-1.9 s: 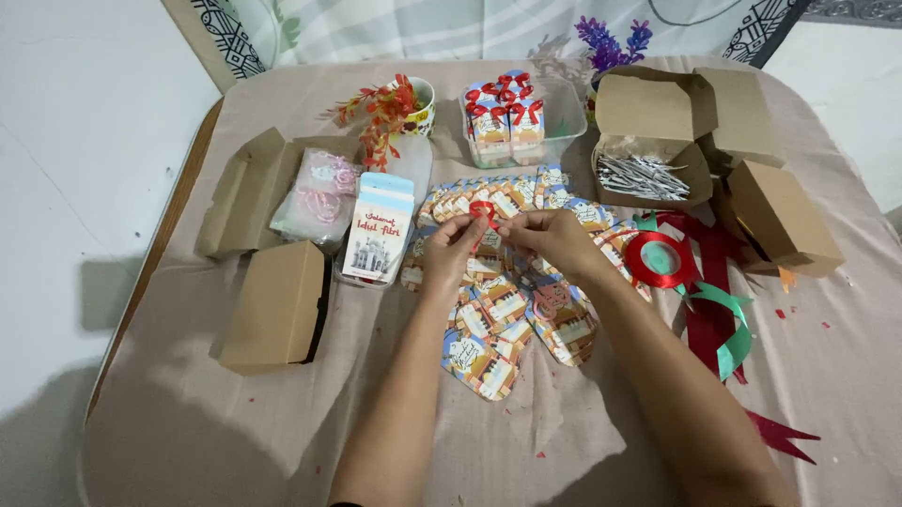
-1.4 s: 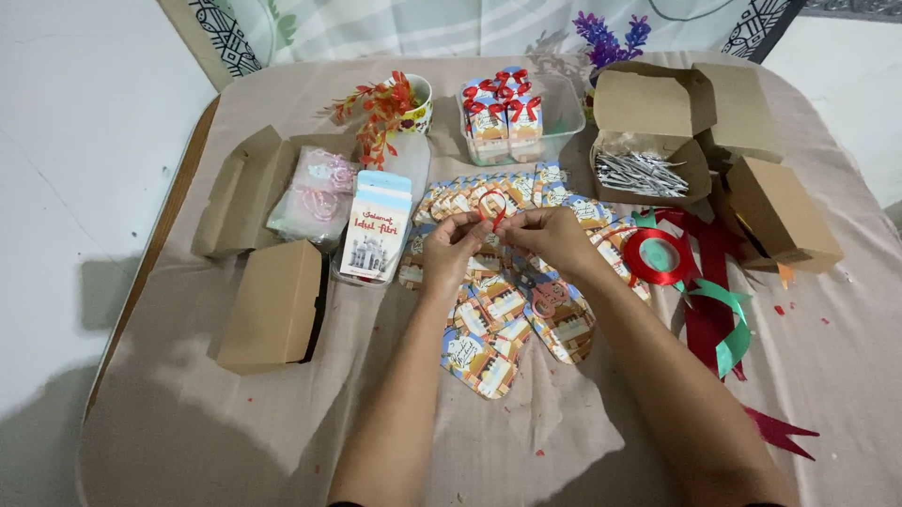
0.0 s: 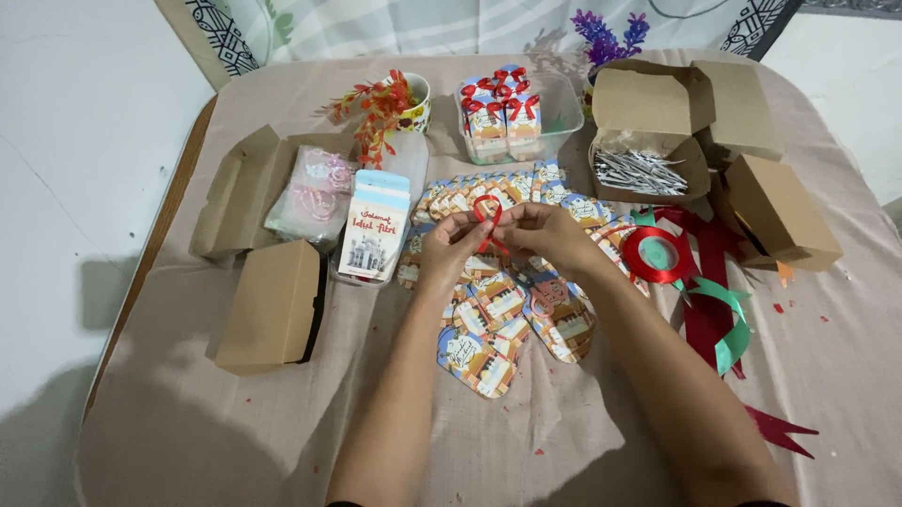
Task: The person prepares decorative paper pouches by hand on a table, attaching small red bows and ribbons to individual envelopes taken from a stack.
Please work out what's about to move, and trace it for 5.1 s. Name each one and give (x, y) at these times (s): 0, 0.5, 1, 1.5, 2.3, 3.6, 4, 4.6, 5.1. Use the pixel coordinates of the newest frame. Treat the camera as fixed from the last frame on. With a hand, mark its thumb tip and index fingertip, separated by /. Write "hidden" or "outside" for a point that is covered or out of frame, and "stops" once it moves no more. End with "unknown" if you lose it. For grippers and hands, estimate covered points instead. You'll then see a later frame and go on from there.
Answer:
left hand: (494, 226)/(486, 221) (494, 226)/(483, 218) (496, 229)/(484, 220) (497, 232)/(495, 233) (494, 228)/(493, 235) (498, 233)/(500, 241) (488, 232)/(490, 234) stops
right hand: (500, 237)/(498, 228) (498, 237)/(500, 227) (500, 236)/(507, 236) (502, 234)/(509, 234) (512, 221)/(509, 219) (511, 220)/(511, 213) (504, 224)/(499, 220) (504, 224)/(499, 223) (508, 226)/(501, 226)

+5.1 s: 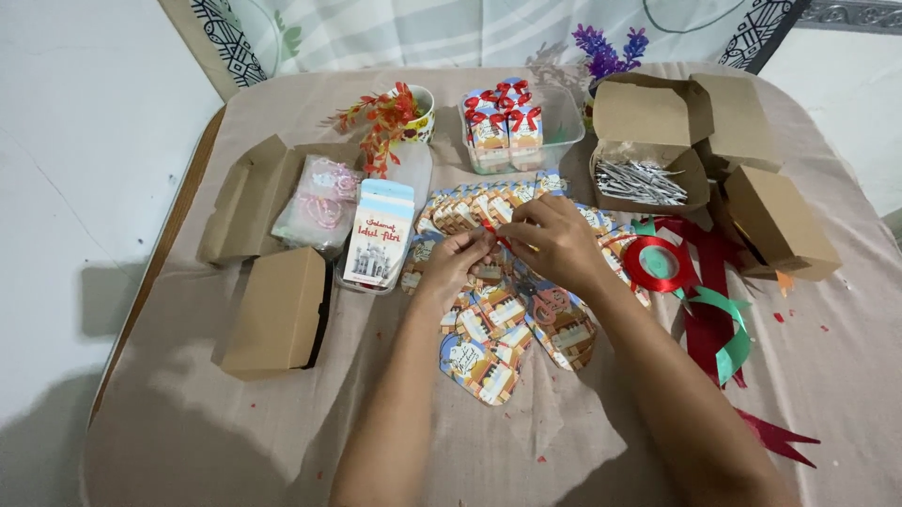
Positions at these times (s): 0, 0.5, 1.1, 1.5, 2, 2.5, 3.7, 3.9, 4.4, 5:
right hand: (510, 233)/(504, 234) (510, 230)/(503, 232) (509, 231)/(506, 226) (510, 232)/(509, 231) (521, 210)/(511, 219) (503, 234)/(503, 229) stops

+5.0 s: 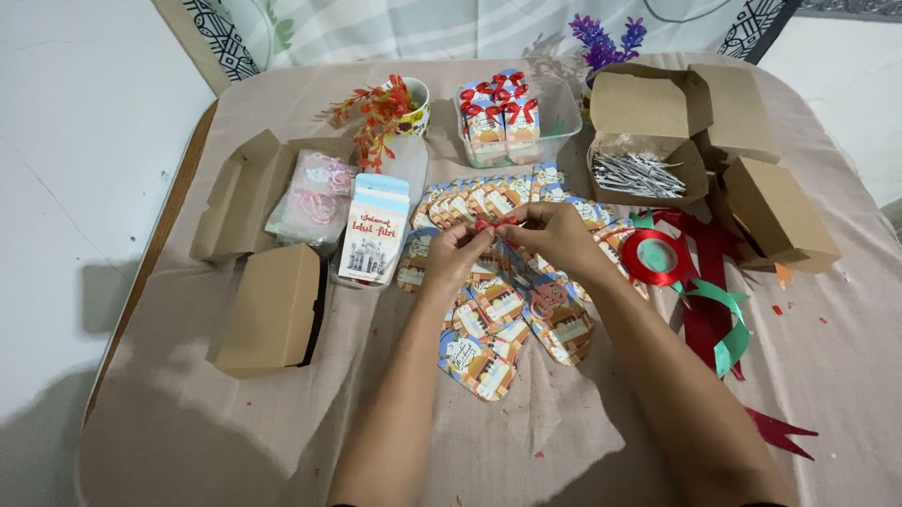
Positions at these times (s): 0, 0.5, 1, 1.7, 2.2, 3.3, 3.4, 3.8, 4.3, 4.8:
silver twist tie: hidden hidden hidden hidden hidden hidden (541, 170) (500, 225) (497, 231) (492, 234)
left hand: (498, 231)/(495, 232) (501, 230)/(498, 230) (502, 233)/(500, 231) (503, 240)/(500, 239) (501, 240)/(501, 241) (499, 230)/(500, 229) (493, 227)/(496, 227) (485, 218)/(485, 220) stops
right hand: (501, 235)/(503, 226) (506, 229)/(504, 229) (507, 231)/(507, 232) (633, 161)/(637, 163) (630, 174)/(632, 175) (583, 149)/(582, 138) (546, 175)/(543, 159) (500, 223)/(496, 219) (494, 229)/(495, 227) (489, 238)/(488, 231)

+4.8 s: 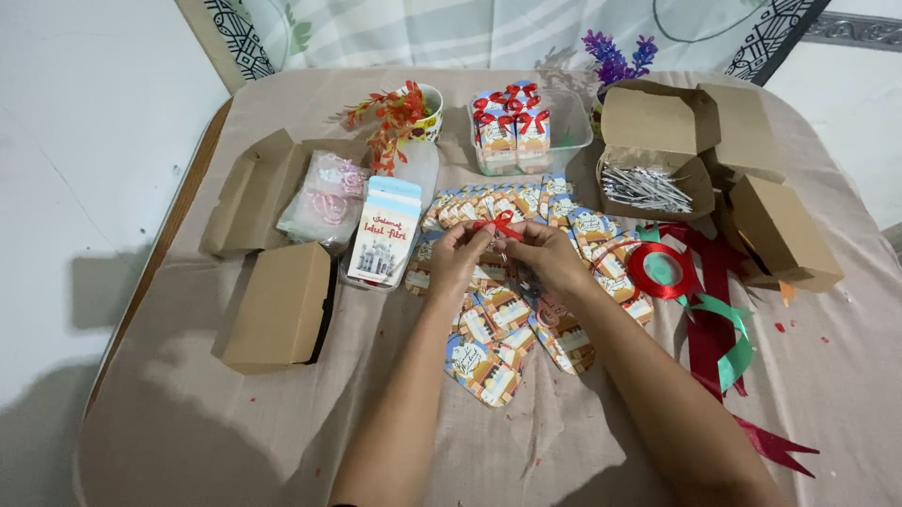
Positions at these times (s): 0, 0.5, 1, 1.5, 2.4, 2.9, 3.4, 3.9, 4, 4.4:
right hand: (499, 246)/(498, 239) (509, 227)/(506, 216) (507, 246)/(491, 225) (504, 244)/(498, 235) (506, 247)/(497, 230) (508, 245)/(504, 234) stops

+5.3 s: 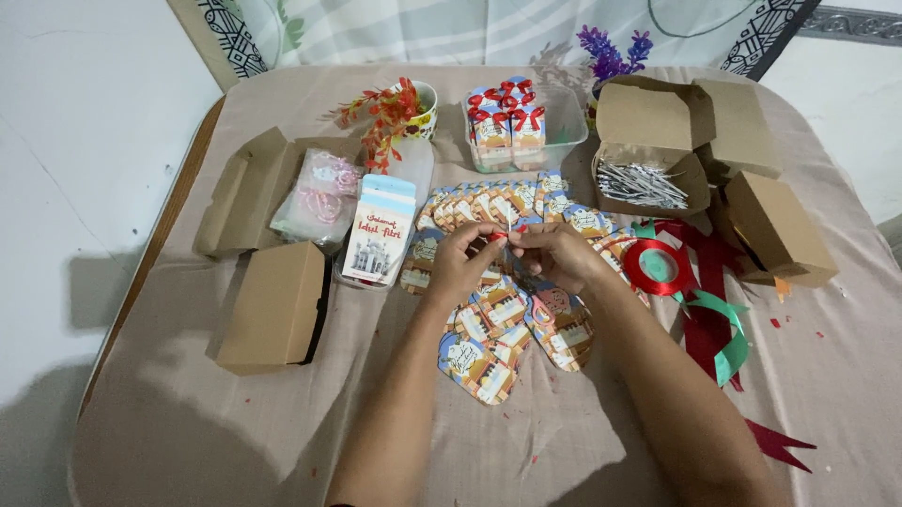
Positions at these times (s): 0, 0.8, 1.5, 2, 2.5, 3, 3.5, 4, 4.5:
silver twist tie: (509, 224) (496, 230) (499, 234) (503, 249) (498, 242) (498, 235) (502, 225) (509, 238) (493, 221)
right hand: (513, 235)/(515, 245) (509, 234)/(503, 226) (505, 237)/(504, 228) (507, 234)/(505, 230) (511, 234)/(504, 230) (506, 233)/(502, 229) (509, 232)/(508, 241) (515, 241)/(514, 246) (498, 233)/(496, 222)

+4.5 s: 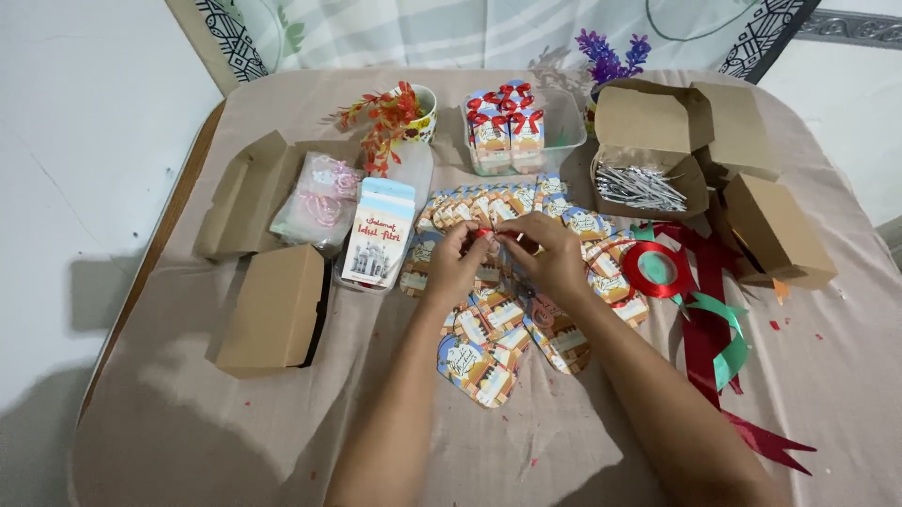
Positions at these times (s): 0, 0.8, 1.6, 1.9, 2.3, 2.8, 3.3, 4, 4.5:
small red ribbon bow: (489, 234) (490, 233) (497, 237) (498, 239) (491, 237) (492, 233) (501, 239) (514, 249) (512, 249)
silver twist tie: (492, 224) (493, 224) (501, 229) (503, 229) (495, 228) (500, 235) (510, 234) (510, 243) (512, 245)
left hand: (489, 237)/(493, 239) (489, 237)/(492, 235) (490, 236)/(492, 230) (495, 240)/(492, 239) (492, 242)/(494, 246) (497, 240)/(499, 243) (509, 246)/(506, 240) (495, 247)/(504, 239) (498, 246)/(507, 243)
right hand: (497, 236)/(495, 225) (502, 234)/(499, 227) (513, 228)/(506, 245) (509, 238)/(507, 240) (499, 238)/(497, 238) (505, 237)/(500, 228) (509, 234)/(511, 236) stops

